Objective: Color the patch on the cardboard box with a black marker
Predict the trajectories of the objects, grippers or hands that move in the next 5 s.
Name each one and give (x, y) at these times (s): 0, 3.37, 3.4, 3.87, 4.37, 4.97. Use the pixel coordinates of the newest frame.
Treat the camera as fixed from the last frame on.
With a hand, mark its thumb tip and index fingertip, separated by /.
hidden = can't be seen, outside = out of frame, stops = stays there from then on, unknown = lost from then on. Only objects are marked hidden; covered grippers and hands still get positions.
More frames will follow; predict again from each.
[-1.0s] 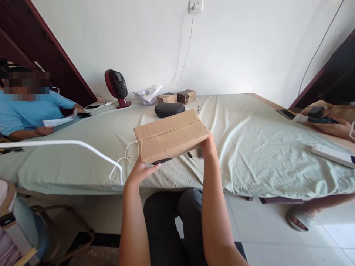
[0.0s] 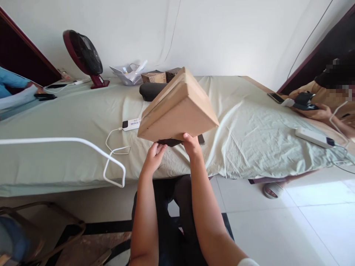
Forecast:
cardboard box with black patch: (179, 109) (169, 143) (168, 142) (180, 130) (173, 136) (169, 132)
left hand: (166, 144)/(165, 142) (130, 151)/(142, 136) (131, 150)/(142, 136) (146, 144)/(153, 145) (163, 159)/(157, 142) (144, 140)/(157, 135)
right hand: (183, 133)/(183, 121) (201, 122)/(193, 117) (201, 122)/(194, 116) (207, 138)/(200, 108) (191, 140)/(199, 106) (198, 126)/(176, 129)

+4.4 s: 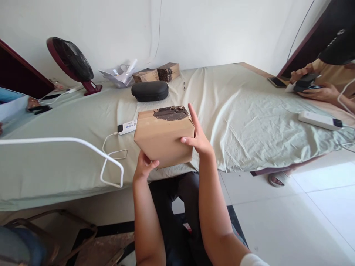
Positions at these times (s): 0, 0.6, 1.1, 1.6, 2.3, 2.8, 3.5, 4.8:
cardboard box with black patch: (165, 137) (161, 132) (161, 128) (154, 136) (150, 138) (148, 139) (152, 139) hidden
left hand: (158, 161)/(151, 144) (134, 144)/(151, 136) (141, 146)/(148, 138) (130, 148)/(140, 140) (136, 144)/(119, 121) (134, 145)/(118, 119) (136, 144)/(126, 121) unknown
right hand: (179, 139)/(188, 101) (189, 123)/(169, 129) (177, 126)/(175, 119) (172, 149)/(166, 123) (170, 146)/(163, 119) (177, 133)/(174, 125) (177, 138)/(175, 131) (176, 138)/(176, 141)

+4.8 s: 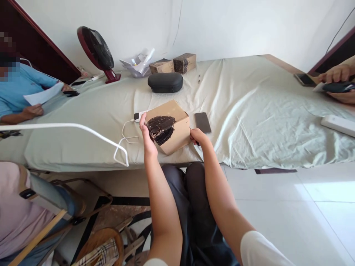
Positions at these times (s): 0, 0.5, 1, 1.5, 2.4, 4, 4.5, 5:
cardboard box with black patch: hidden (169, 128) (168, 125) (162, 126) (158, 131) (148, 129) stops
black marker: hidden (196, 130) (216, 118) (193, 131) (190, 138) (193, 131) stops
right hand: (187, 130)/(186, 132) (197, 132)/(194, 129) (213, 105)/(206, 106) (176, 126)/(176, 130) (167, 129)/(169, 133) (197, 139)/(198, 133) (198, 137)/(197, 133) (194, 133)/(194, 131)

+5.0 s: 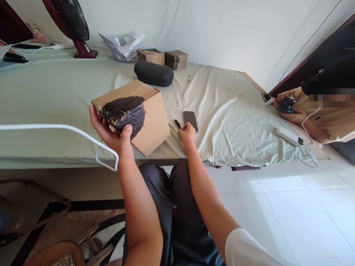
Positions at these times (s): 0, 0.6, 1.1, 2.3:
right hand: (182, 131)/(182, 129) (181, 136)/(181, 135) (180, 132)/(180, 132) (184, 128)/(192, 123)

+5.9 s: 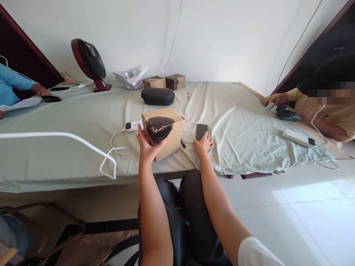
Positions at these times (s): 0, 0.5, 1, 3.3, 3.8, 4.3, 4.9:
cardboard box with black patch: (164, 133) (157, 122) (170, 124) (177, 123) (177, 136) (171, 123) (167, 127)
left hand: (165, 143)/(138, 124) (153, 137)/(139, 125) (154, 147)/(145, 133) (161, 152)/(154, 126) (165, 149)/(157, 130) (159, 134)/(159, 123) (155, 127)/(155, 119)
right hand: (196, 141)/(206, 132) (189, 134)/(185, 126) (193, 135)/(193, 102) (192, 133)/(194, 92) (189, 117)/(179, 116) unknown

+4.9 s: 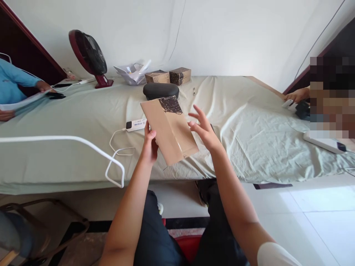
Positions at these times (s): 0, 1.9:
left hand: (155, 130)/(157, 119) (146, 138)/(148, 140)
right hand: (187, 124)/(190, 106) (177, 151)/(184, 103)

